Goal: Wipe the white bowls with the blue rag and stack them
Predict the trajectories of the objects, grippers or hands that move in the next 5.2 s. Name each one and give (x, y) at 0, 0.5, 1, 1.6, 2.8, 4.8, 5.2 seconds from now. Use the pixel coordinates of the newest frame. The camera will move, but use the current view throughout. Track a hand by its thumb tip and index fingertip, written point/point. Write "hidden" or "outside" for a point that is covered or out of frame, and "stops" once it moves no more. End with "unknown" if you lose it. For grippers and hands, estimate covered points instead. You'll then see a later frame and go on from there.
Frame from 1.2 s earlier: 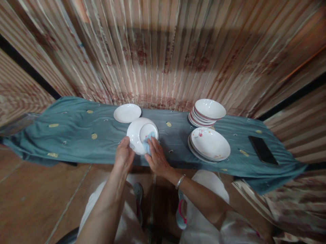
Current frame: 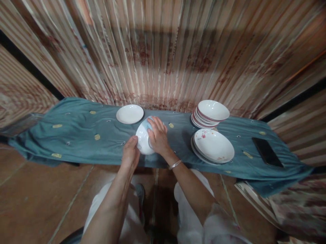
light blue rag: (151, 125) (157, 129) (158, 139) (152, 150) (151, 123) hidden (157, 144)
right hand: (150, 130)/(147, 120) (158, 131)/(158, 122) (156, 144)/(162, 134) (148, 161)/(155, 144) (154, 129)/(149, 118) unknown

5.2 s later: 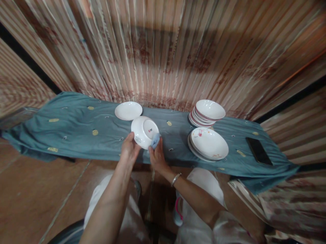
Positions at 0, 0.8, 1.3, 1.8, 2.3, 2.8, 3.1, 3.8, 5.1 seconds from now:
white bowl with flower pattern: (145, 133) (147, 132) (154, 130) (153, 133) (155, 131) (153, 133) (153, 135) (150, 133) (152, 131)
light blue rag: (155, 141) (144, 139) (147, 129) (155, 118) (165, 117) (166, 127) (167, 130) (163, 141) (145, 138)
left hand: (135, 131)/(135, 128) (138, 131)/(138, 130) (148, 131)/(147, 130) (150, 132)/(151, 132) (150, 132)/(150, 133) (145, 130)/(145, 132) (144, 130)/(143, 132) (140, 129)/(140, 127) (143, 130)/(141, 131)
right hand: (149, 148)/(158, 136) (145, 149)/(144, 135) (147, 138)/(146, 123) (156, 124)/(154, 114) (166, 118)/(162, 114) (167, 123)/(163, 124) (169, 127)/(164, 128) (160, 142)/(163, 134) (147, 148)/(143, 135)

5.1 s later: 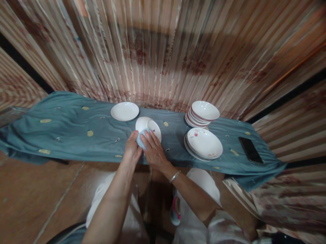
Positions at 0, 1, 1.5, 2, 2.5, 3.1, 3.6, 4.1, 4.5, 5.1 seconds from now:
white bowl with flower pattern: (148, 132) (150, 133) (150, 132) (152, 133) (151, 133) (152, 132) (155, 131) stops
light blue rag: (142, 138) (144, 133) (149, 137) (154, 133) (157, 139) (151, 146) (151, 137) (158, 132) (161, 137) (156, 145)
left hand: (139, 130)/(137, 132) (138, 130)/(139, 131) (143, 129)/(143, 130) (147, 130)/(147, 130) (147, 130)/(146, 131) (145, 128)/(145, 129) (149, 131)/(149, 132) stops
right hand: (143, 149)/(140, 136) (144, 145)/(138, 134) (151, 144)/(150, 130) (155, 132)/(154, 121) (158, 134)/(157, 127) (156, 146)/(153, 134) (155, 136)/(154, 124) (162, 126)/(161, 121) (164, 133)/(162, 130) (159, 143)/(158, 136)

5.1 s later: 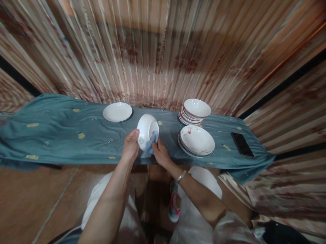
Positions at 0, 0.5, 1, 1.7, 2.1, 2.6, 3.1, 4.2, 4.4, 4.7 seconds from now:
white bowl with flower pattern: (148, 132) (154, 131) (154, 134) (151, 137) (151, 139) stops
light blue rag: (150, 145) (151, 153) (163, 152) (171, 154) (168, 141) (156, 135) (160, 129) (149, 151) (152, 151) (156, 147)
left hand: (142, 129)/(143, 131) (149, 132)/(152, 133) (161, 141)/(165, 139) (160, 148)/(164, 148) (157, 152)/(158, 143) (139, 147)/(133, 141) (140, 148)/(137, 141) (141, 148)/(139, 141) stops
right hand: (153, 143)/(152, 136) (158, 150)/(152, 147) (165, 146)/(162, 147) (169, 148)/(169, 152) (168, 139)/(163, 136) (155, 139)/(155, 135) (159, 134)/(158, 129) (145, 151)/(139, 150) (152, 152)/(146, 152) (158, 148)/(155, 149)

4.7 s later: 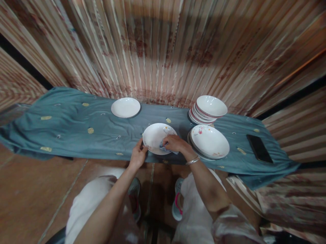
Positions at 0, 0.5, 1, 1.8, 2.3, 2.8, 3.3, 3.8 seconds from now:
light blue rag: (164, 146) (166, 132) (158, 128) (147, 141) (157, 147) (168, 140) (166, 127) (158, 125)
right hand: (166, 147)/(162, 147) (169, 134)/(165, 133) (160, 132)/(156, 128) (149, 145)/(143, 143) (163, 151)/(157, 152) (172, 141)/(169, 143) (168, 131)/(164, 131) (161, 129)/(156, 124)

